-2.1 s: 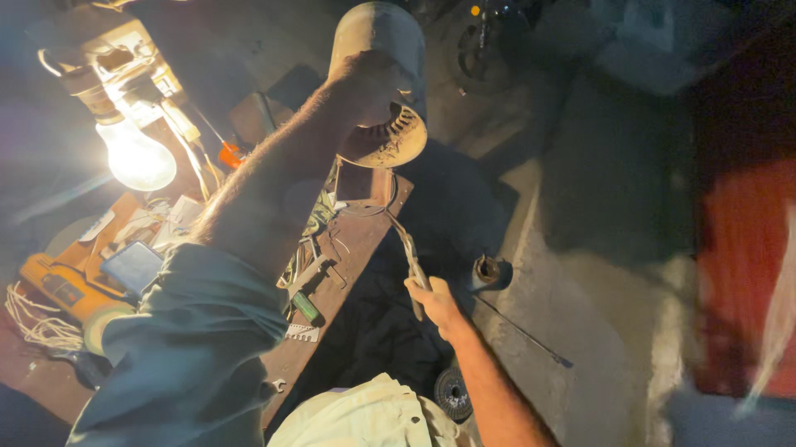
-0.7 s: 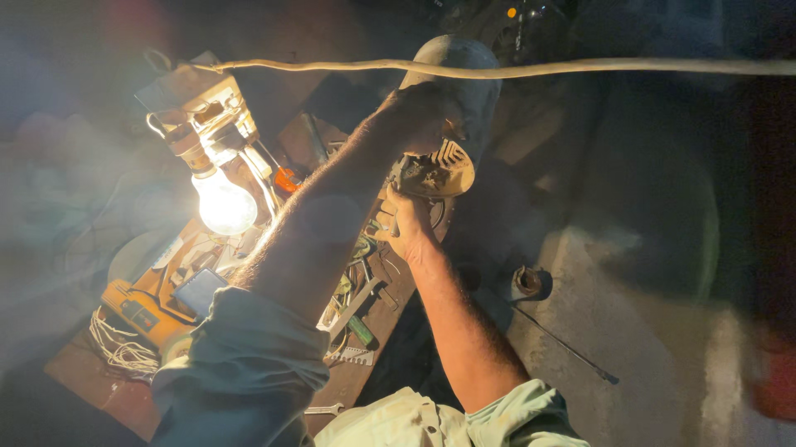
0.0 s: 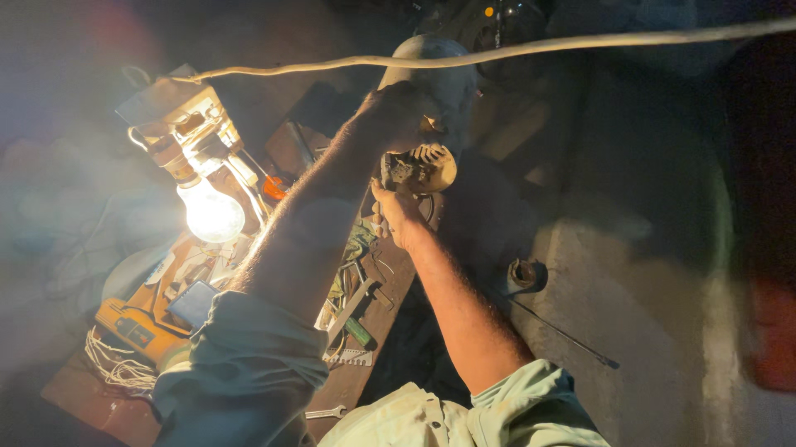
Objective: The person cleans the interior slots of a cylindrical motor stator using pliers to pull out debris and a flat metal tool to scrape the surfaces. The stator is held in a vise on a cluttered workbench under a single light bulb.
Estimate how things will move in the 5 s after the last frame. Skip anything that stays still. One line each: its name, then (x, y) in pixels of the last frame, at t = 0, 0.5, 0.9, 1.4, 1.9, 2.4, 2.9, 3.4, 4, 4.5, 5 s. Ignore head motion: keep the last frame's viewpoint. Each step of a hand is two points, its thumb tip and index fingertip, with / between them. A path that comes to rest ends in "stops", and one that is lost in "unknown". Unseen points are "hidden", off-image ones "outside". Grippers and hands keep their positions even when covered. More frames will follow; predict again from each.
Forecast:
cylindrical motor stator: (425, 112) (420, 108) (426, 110) (423, 112) (443, 147) (433, 138) (423, 110) stops
metal pliers: (383, 196) (399, 213) (404, 208) (503, 317) (554, 349) (546, 349) (423, 227) (390, 196) (375, 203) (393, 208) (393, 223)
left hand: (436, 145)/(434, 127) (457, 139)/(459, 124) (437, 135)/(455, 113) (435, 129)/(440, 112) (438, 154)/(437, 128) (441, 143)/(436, 114) (401, 139)/(445, 109) (397, 135)/(426, 115) (396, 136)/(441, 114) stops
right hand: (374, 182)/(377, 194) (389, 201)/(393, 205) (392, 217)/(401, 213) (513, 385)/(511, 376) (568, 414)/(584, 390) (543, 378)/(544, 360) (425, 240)/(415, 237) (382, 199)/(368, 197) (368, 216)/(361, 214) (396, 224)/(380, 213) (396, 237)/(386, 230)

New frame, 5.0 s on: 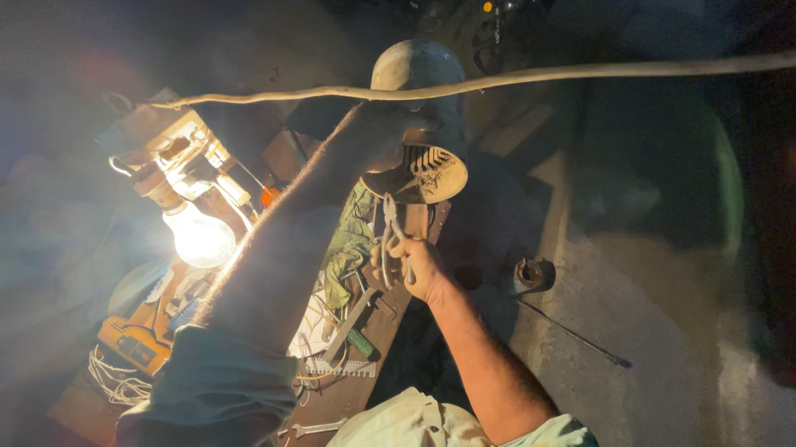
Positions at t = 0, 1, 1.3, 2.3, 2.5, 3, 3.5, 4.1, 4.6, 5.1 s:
metal pliers: (392, 233) (408, 232) (393, 212) (420, 228) (445, 219) (511, 133) (466, 94) (386, 14) (503, 162) (446, 235)
left hand: (390, 147)/(437, 126) (392, 147)/(434, 123) (389, 149)/(431, 123) (395, 151)/(430, 122) (384, 149)/(418, 118) (439, 213)/(418, 199) (464, 180)/(450, 186) (414, 128)/(431, 141) (375, 142)/(365, 143) (500, 112)/(477, 65)
right hand: (395, 248)/(385, 241) (402, 245)/(397, 237) (388, 224)/(386, 217) (420, 238)/(411, 234) (426, 246)/(426, 237) (504, 113)/(497, 126) (460, 84)/(461, 88) (391, 42)/(407, 26) (503, 155)/(505, 128) (435, 236)/(432, 233)

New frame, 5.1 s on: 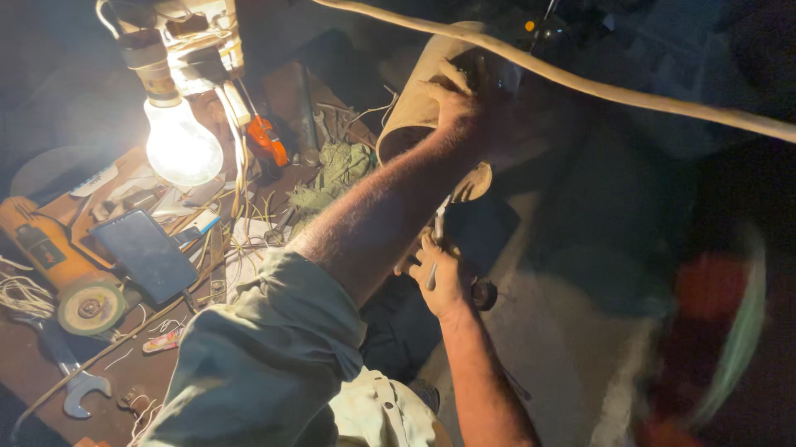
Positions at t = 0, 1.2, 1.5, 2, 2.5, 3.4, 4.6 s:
metal pliers: (437, 236) (442, 213) (446, 213) (450, 207) (424, 250) (405, 225) (406, 283)
left hand: (543, 136)/(537, 78) (522, 146)/(519, 98) (518, 149)/(517, 100) (516, 147)/(510, 97) (513, 141)/(503, 130) (453, 143)/(468, 108) (469, 140)/(497, 88)
right hand: (426, 234)/(422, 229) (444, 218)/(433, 210) (450, 217)/(440, 214) (438, 218)/(435, 212) (414, 276)/(410, 268) (403, 250)/(396, 238) (408, 311)/(402, 303)

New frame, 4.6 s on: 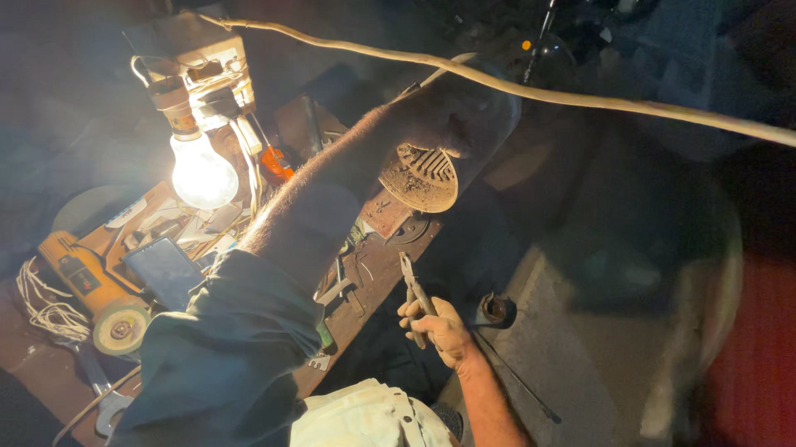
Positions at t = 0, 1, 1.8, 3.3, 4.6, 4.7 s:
cylindrical motor stator: (450, 132) (459, 123) (458, 122) (440, 117) (447, 117) (447, 117)
metal pliers: (415, 296) (485, 296) (513, 344) (426, 209) (345, 272) (345, 272)
left hand: (465, 154)/(488, 104) (578, 118)/(567, 98) (486, 126)/(452, 71) (470, 130)/(496, 81) (342, 345)/(329, 331) (362, 337)/(347, 322)
right hand: (418, 322)/(412, 315) (490, 324)/(479, 315) (511, 373)/(501, 359) (420, 224)/(416, 211) (389, 305)/(378, 295) (423, 271)/(413, 265)

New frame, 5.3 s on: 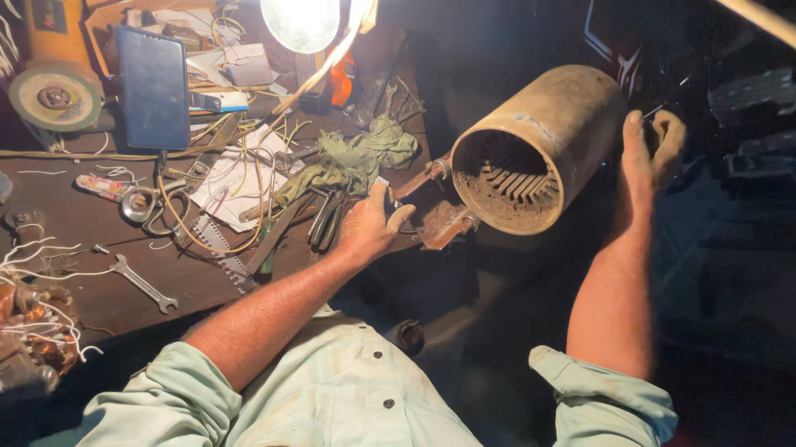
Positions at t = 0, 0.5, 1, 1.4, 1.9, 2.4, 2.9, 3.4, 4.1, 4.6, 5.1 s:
cylindrical motor stator: (537, 149) (539, 152) (554, 156) (550, 158) (553, 163) (549, 155) (549, 160) (552, 160) (582, 176) (582, 177) (570, 170)
left hand: (410, 211)/(388, 188) (403, 157)/(398, 149) (412, 138)/(411, 135) (412, 146)/(409, 143) (412, 150)/(408, 146) (513, 161)/(514, 113) (522, 156)/(514, 143) (509, 175)/(481, 182) (452, 242)/(450, 228) (484, 256)/(521, 207) (517, 239)/(545, 204)
right hand: (634, 115)/(640, 118) (648, 131)/(623, 127) (684, 127)/(675, 137) (656, 115)/(651, 128) (661, 110)/(670, 129) (640, 111)/(631, 126) (644, 114)/(641, 127) (649, 113)/(643, 126) (655, 93)/(650, 116) (662, 93)/(658, 115) (650, 87)/(638, 104)

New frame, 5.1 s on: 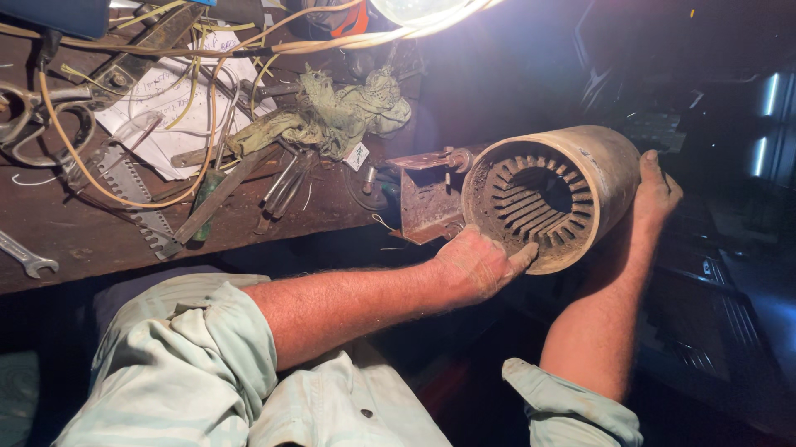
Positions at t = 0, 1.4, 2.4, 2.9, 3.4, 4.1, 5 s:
cylindrical motor stator: (550, 199) (540, 182) (537, 191) (537, 191) (538, 190) stops
flat metal scraper: (216, 199) (209, 170) (513, 256) (516, 258) (519, 258) (540, 242) (468, 234)
left hand: (496, 269)/(533, 242) (213, 197)/(219, 180) (466, 276)/(482, 255) (474, 277)/(484, 265) (479, 283)/(487, 270) (513, 260)/(510, 238) (438, 243)/(429, 223)
right hand: (653, 152)/(633, 161) (640, 146)/(629, 161) (639, 157)/(625, 169) (638, 155)/(627, 171) (640, 158)/(627, 168) (633, 158)/(624, 176) (648, 150)/(631, 158)

